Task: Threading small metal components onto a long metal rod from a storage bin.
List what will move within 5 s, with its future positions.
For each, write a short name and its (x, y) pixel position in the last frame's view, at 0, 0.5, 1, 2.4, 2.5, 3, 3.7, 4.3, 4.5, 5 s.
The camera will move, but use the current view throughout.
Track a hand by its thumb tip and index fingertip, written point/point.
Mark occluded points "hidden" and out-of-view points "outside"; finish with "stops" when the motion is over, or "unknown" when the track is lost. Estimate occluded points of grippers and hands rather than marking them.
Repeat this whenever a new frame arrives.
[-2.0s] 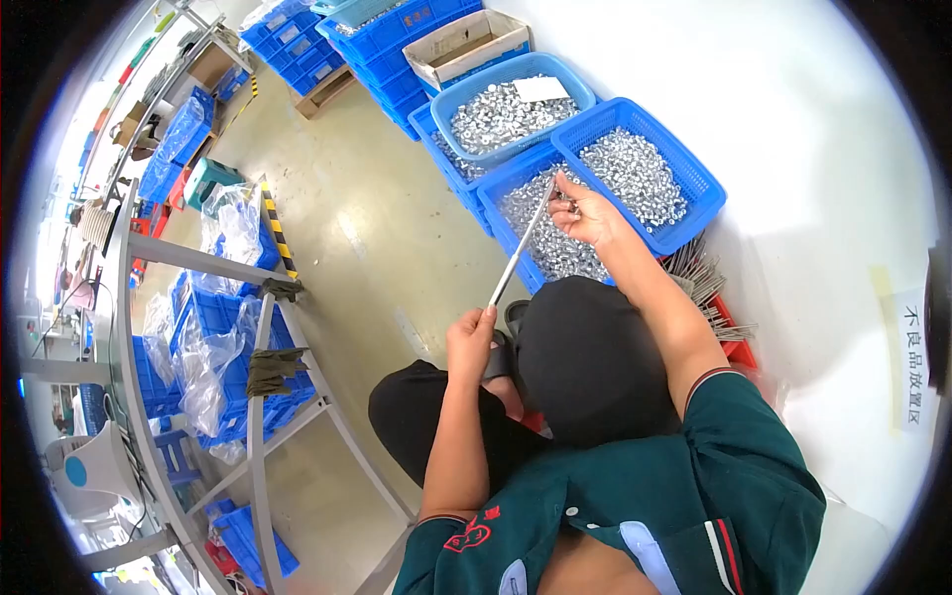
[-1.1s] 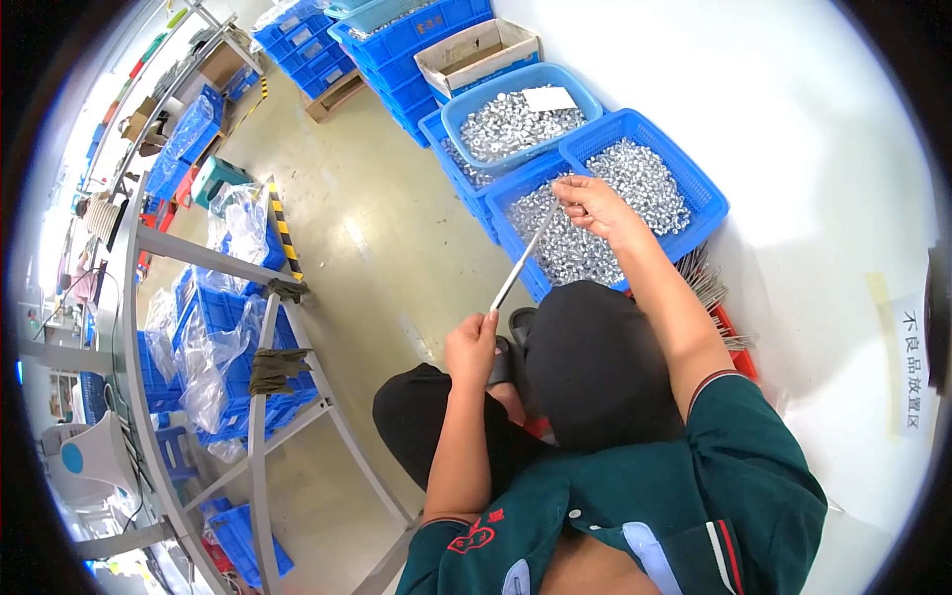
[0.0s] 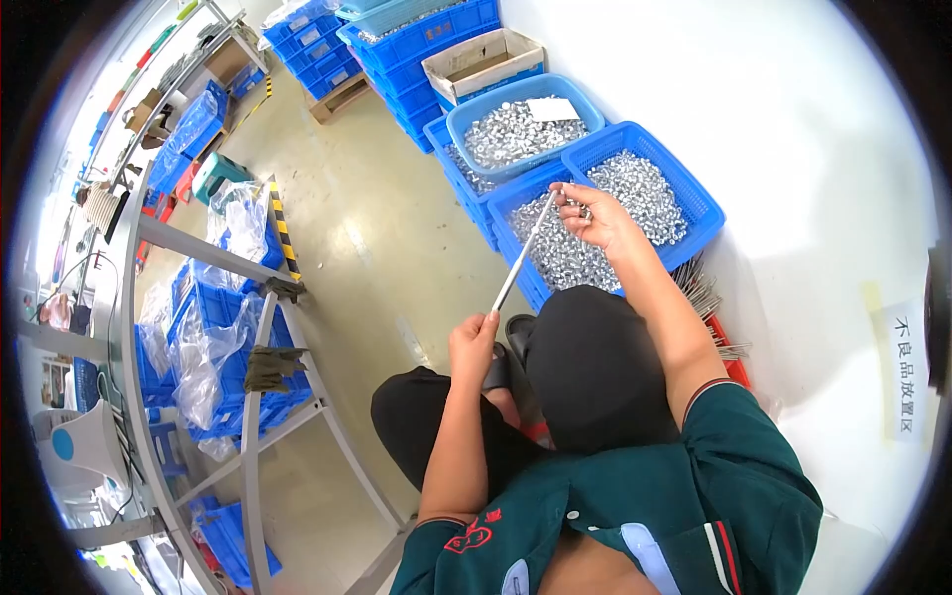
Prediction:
handful of small silver metal components: (580, 211) (582, 212) (578, 225) (566, 233) (568, 232) (580, 217) (574, 219) (578, 228) (578, 225) (581, 219)
right hand: (567, 186)/(554, 188) (555, 197)/(548, 203) (564, 201)/(553, 213) (543, 216)/(535, 225) (548, 212)/(540, 220) (571, 187)/(564, 200) (552, 198)/(552, 208) (562, 202)/(554, 209) (565, 195)/(555, 204) (571, 191)/(562, 196)

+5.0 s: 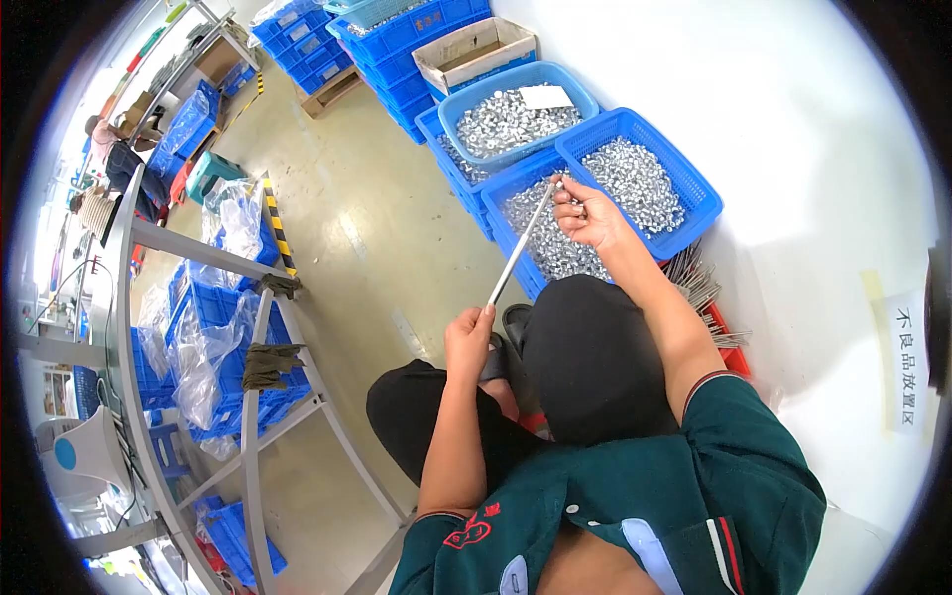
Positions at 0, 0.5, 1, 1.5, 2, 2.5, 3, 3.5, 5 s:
handful of small silver metal components: (576, 207) (577, 201) (561, 225) (577, 205) (576, 206) (563, 214) (573, 214) (576, 210) (571, 215)
right hand: (565, 179)/(556, 184) (558, 180)/(553, 187) (544, 202)/(534, 213) (567, 176)/(564, 186) (565, 173)/(561, 187) (545, 187)/(533, 205) (558, 191)/(553, 198) (563, 184)/(553, 187) (556, 197)/(544, 198)

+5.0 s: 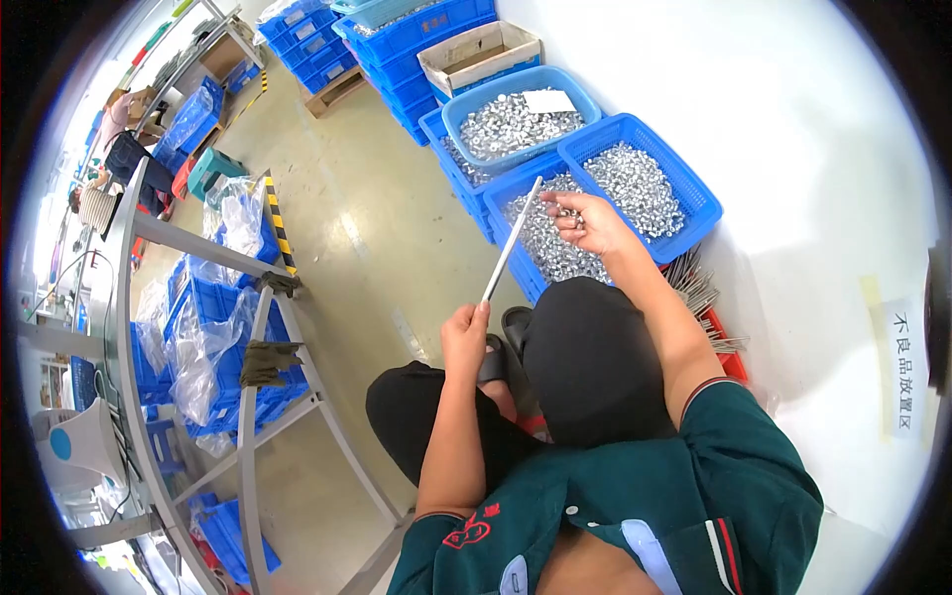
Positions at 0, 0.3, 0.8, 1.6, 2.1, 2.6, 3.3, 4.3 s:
right hand: (558, 200)/(547, 201) (575, 177)/(565, 190) (570, 181)/(564, 188) (551, 186)/(538, 210) (560, 196)/(551, 196) (565, 192)/(554, 196) (559, 190)/(553, 198) (570, 182)/(559, 189)

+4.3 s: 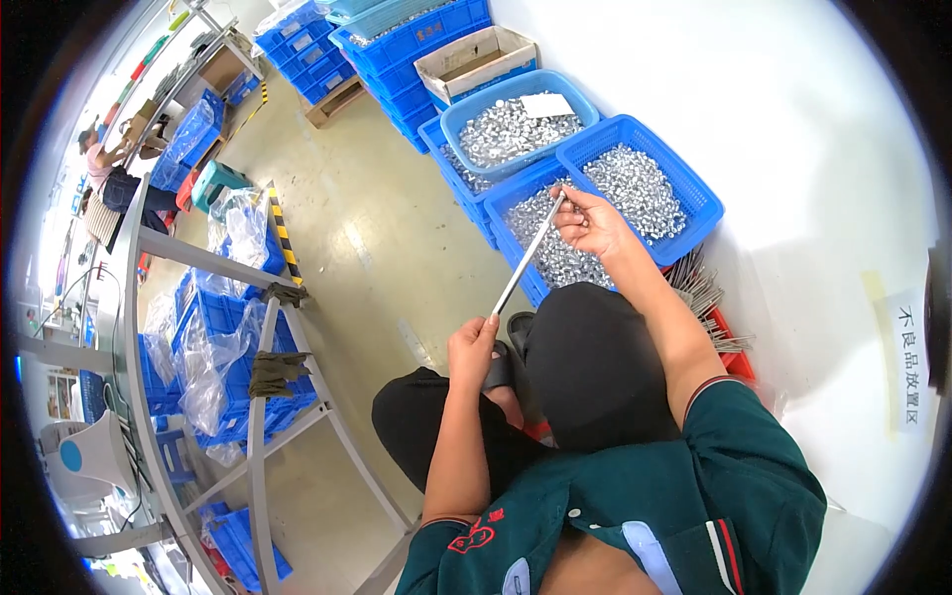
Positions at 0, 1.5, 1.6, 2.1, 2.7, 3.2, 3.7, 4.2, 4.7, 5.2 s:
right hand: (568, 187)/(557, 194) (574, 188)/(565, 192) (573, 187)/(564, 190) (558, 186)/(544, 201) (562, 197)/(561, 209) (572, 187)/(559, 202) (575, 184)/(569, 195) (560, 192)/(562, 194) (555, 211)/(545, 209) (566, 195)/(556, 206)

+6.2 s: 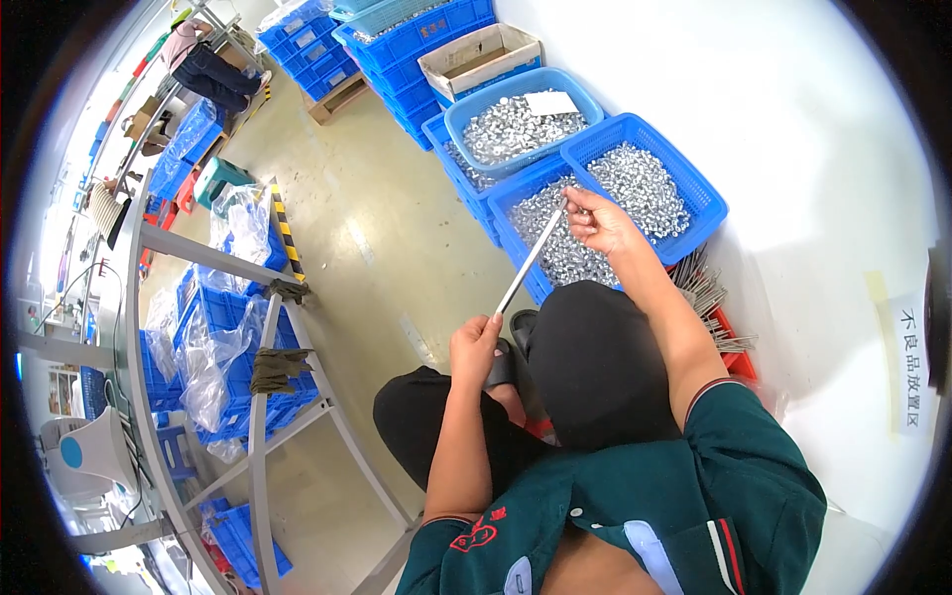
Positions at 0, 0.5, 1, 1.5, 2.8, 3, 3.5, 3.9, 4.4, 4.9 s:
long metal rod threaded with small silver rings: (530, 260) (530, 257) (516, 247) (530, 257) (531, 239) (558, 209) (592, 174) (523, 256) (515, 248) (532, 266)
handful of small silver metal components: (588, 216) (586, 214) (568, 228) (586, 212) hidden hidden (567, 250) (628, 178) (576, 256) (585, 245)
left hand: (499, 314)/(496, 337) (498, 314)/(493, 338) (491, 308)/(493, 332) (498, 314)/(498, 337) (511, 292)/(509, 303) (530, 259)/(521, 271) (554, 208)/(552, 245) (484, 287)/(486, 323) (494, 304)/(502, 329) (503, 314)/(506, 340)
right hand: (571, 191)/(571, 196) (561, 193)/(569, 196) (558, 208)/(544, 207) (575, 181)/(568, 196) (559, 193)/(546, 191) (560, 226)/(554, 230) (563, 204)/(557, 225) (632, 149)/(611, 157) (568, 233)/(560, 231) (577, 214)/(569, 229)

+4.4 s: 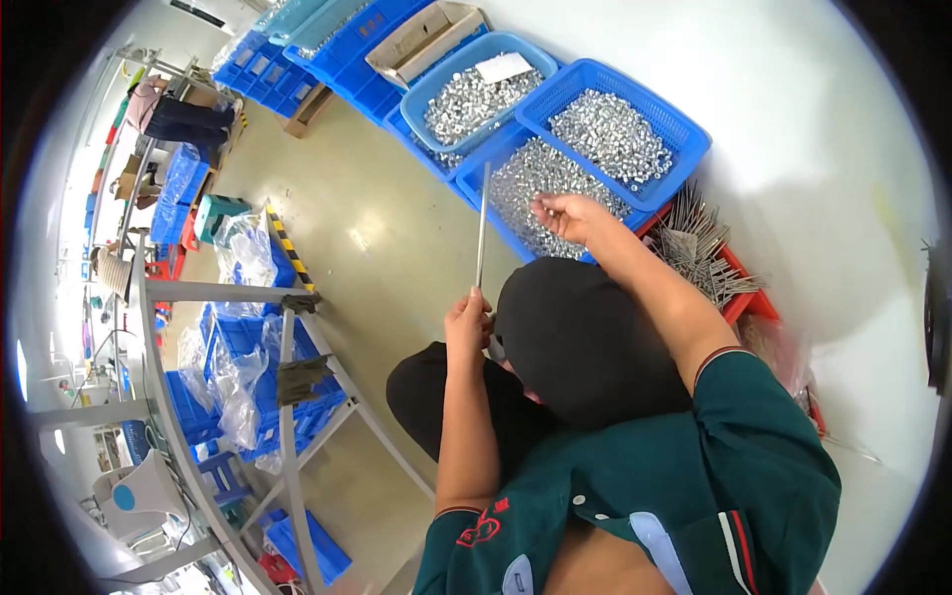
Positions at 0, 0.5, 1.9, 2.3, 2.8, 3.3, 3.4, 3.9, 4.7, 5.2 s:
long metal rod threaded with small silver rings: (483, 226) (507, 239) (505, 229) (491, 217) (501, 216) (496, 225) (503, 224) (494, 218) (499, 223) (489, 208)
handful of small silver metal components: (556, 219) (563, 205) (542, 166) (523, 208) (550, 167) (539, 164) (537, 170) (533, 174) hidden hidden
right hand: (543, 197)/(535, 196) (548, 176)/(544, 192) (515, 151)/(524, 163) (499, 187)/(497, 202) (530, 143)/(525, 149) (511, 154)/(517, 157) (508, 171)/(515, 173) (528, 166)/(518, 155) (515, 143)/(506, 129) (486, 212)/(474, 188)

